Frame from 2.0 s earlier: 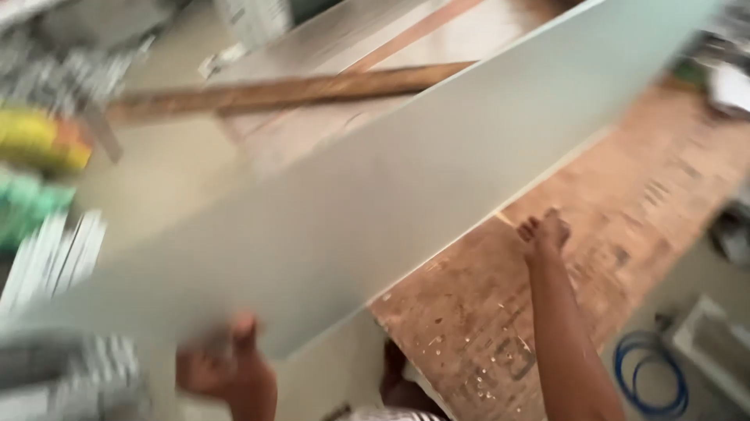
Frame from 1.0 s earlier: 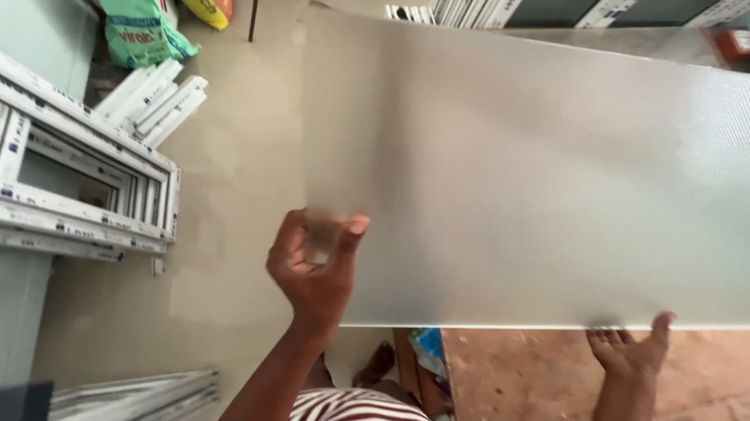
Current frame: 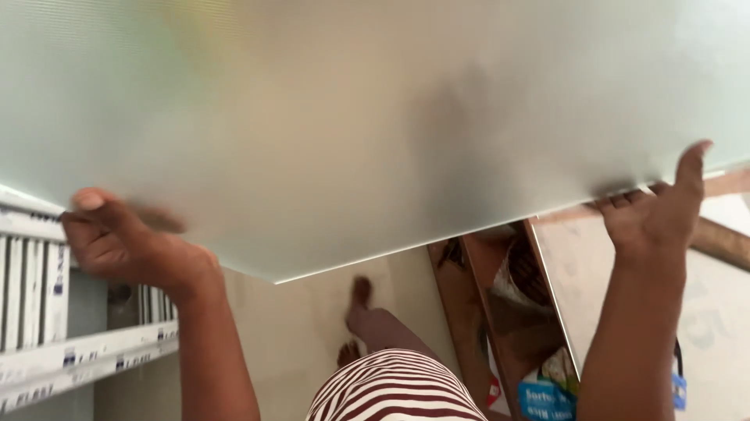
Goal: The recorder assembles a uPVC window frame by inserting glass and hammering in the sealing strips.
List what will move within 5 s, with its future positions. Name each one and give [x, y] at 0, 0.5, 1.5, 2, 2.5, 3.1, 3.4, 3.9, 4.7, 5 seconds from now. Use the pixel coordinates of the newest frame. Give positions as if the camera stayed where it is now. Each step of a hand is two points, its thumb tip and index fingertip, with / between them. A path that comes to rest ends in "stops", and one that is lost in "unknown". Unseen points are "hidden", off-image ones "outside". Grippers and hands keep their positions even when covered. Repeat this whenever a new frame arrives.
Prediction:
frosted glass pane: [410, 105] outside outside outside outside outside outside outside stops
left hand: [89, 198]/[123, 218] [127, 85]/[141, 100] unknown
right hand: [706, 149]/[654, 169] outside outside outside outside outside outside outside outside outside

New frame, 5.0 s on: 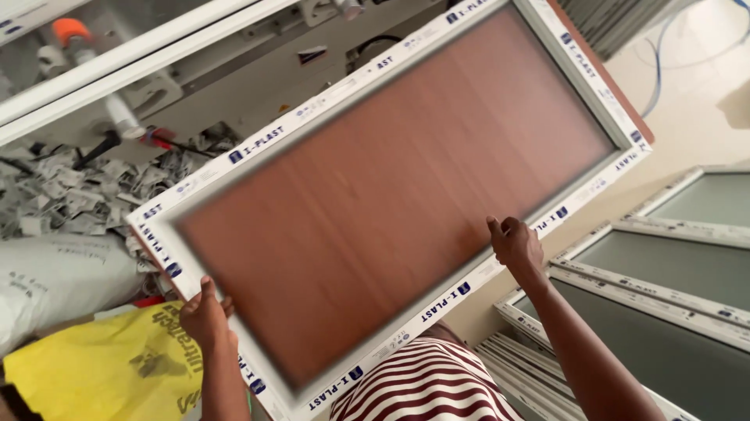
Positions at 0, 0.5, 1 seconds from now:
left hand: [205, 279]/[209, 292] [253, 252]/[226, 252] [416, 285]/[393, 230]
right hand: [490, 216]/[497, 239] [473, 265]/[481, 269] [508, 375]/[515, 376]

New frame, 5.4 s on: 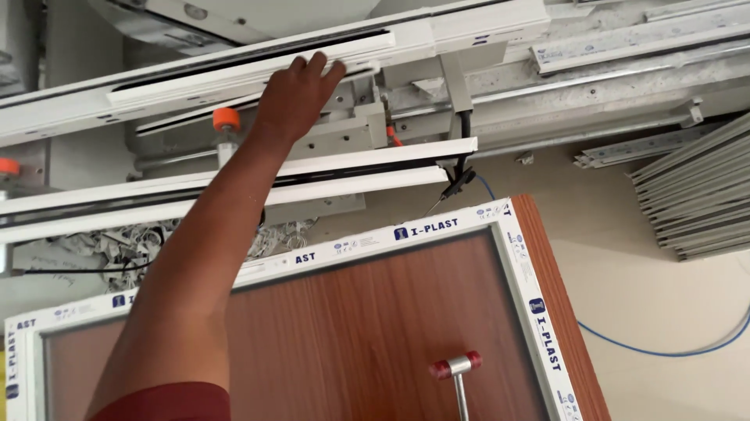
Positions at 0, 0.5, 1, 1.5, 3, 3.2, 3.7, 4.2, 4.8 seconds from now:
red-tipped mallet: hidden hidden outside outside [656, 351] [611, 265] [533, 252] [513, 257] [554, 295]
short white sealing strip: [255, 101] [186, 92] outside outside [554, 379] [554, 373] [547, 379] [545, 380] [556, 386]
left hand: [308, 88]/[331, 66] [289, 86]/[307, 48] outside outside [547, 348]/[523, 338] [572, 351]/[528, 343] [558, 350]/[528, 343] [558, 347]/[525, 340] [560, 351]/[535, 345]

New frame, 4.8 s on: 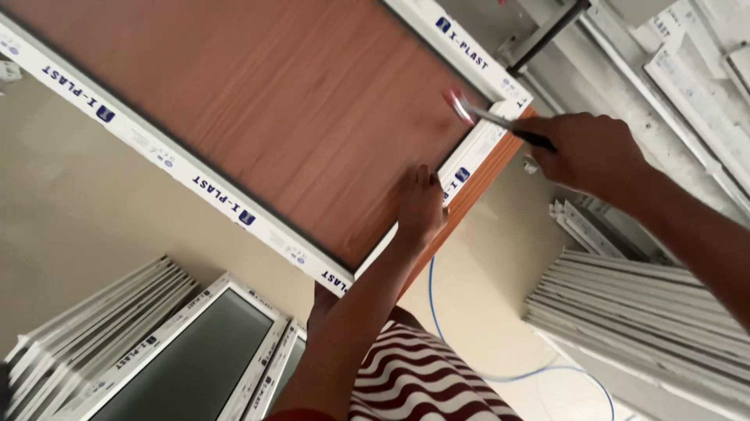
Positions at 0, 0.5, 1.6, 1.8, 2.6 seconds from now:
red-tipped mallet: [506, 125] [480, 165] [433, 238] [416, 253] [401, 286]
left hand: [442, 205]/[434, 183] [437, 207]/[425, 187] [342, 202]/[335, 133] stops
right hand: [532, 156]/[519, 132] [508, 191]/[491, 164] [463, 268]/[445, 238] [445, 280]/[429, 251] [430, 324]/[411, 294]

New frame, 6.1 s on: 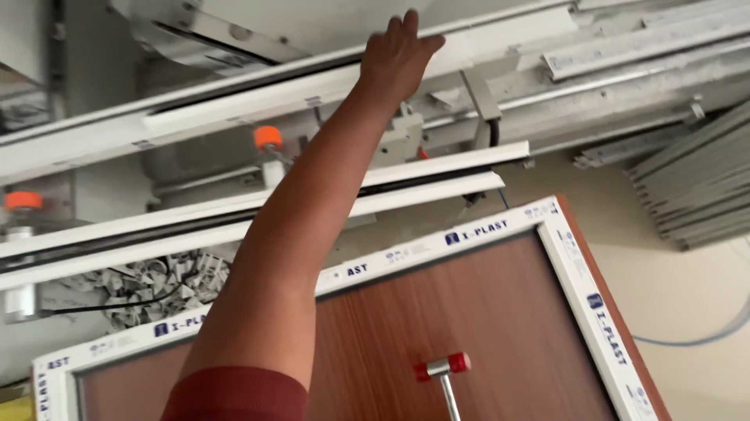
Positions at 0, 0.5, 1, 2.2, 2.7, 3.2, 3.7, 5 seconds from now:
red-tipped mallet: hidden hidden [454, 380] outside outside outside outside outside
short white sealing strip: [281, 91] [265, 92] [319, 82] outside outside outside outside outside
left hand: [405, 61]/[441, 35] [404, 44]/[422, 29] [348, 103]/[334, 81] outside outside outside outside outside

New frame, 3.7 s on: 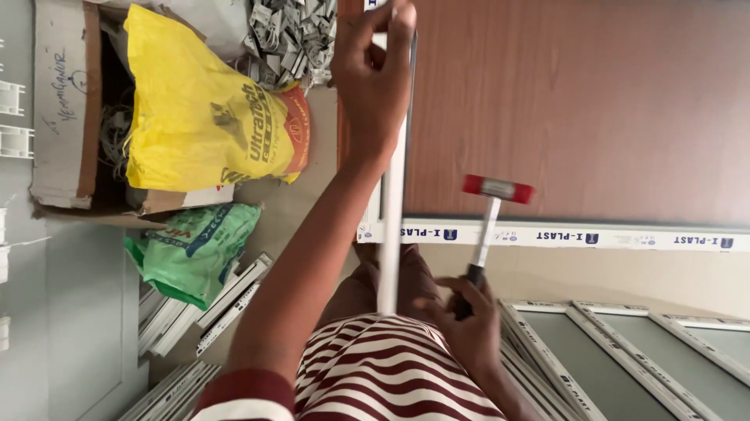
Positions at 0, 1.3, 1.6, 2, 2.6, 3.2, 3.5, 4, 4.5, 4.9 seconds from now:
red-tipped mallet: [482, 248] [431, 152] [426, 150] [419, 151] [462, 244] [425, 259] [423, 261] [432, 242] [407, 209] [424, 214]
short white sealing strip: [396, 175] [393, 83] [392, 81] [388, 91] [389, 94] [391, 95] stops
left hand: [413, 18]/[409, 1] [404, 130]/[391, 92] [402, 133]/[387, 93] [402, 138]/[374, 91] [393, 179]/[360, 147] [394, 179]/[357, 152] [393, 179]/[358, 148] [371, 172]/[353, 139] [366, 197]/[368, 123] [358, 179]/[366, 118]
right hand: [422, 303]/[439, 285] [389, 189]/[399, 168] [387, 190]/[398, 169] [394, 188]/[397, 168] [445, 261]/[450, 243] [409, 285]/[430, 256] [406, 275]/[421, 247] [417, 261]/[435, 233] [400, 224]/[413, 194] [406, 239]/[429, 209]

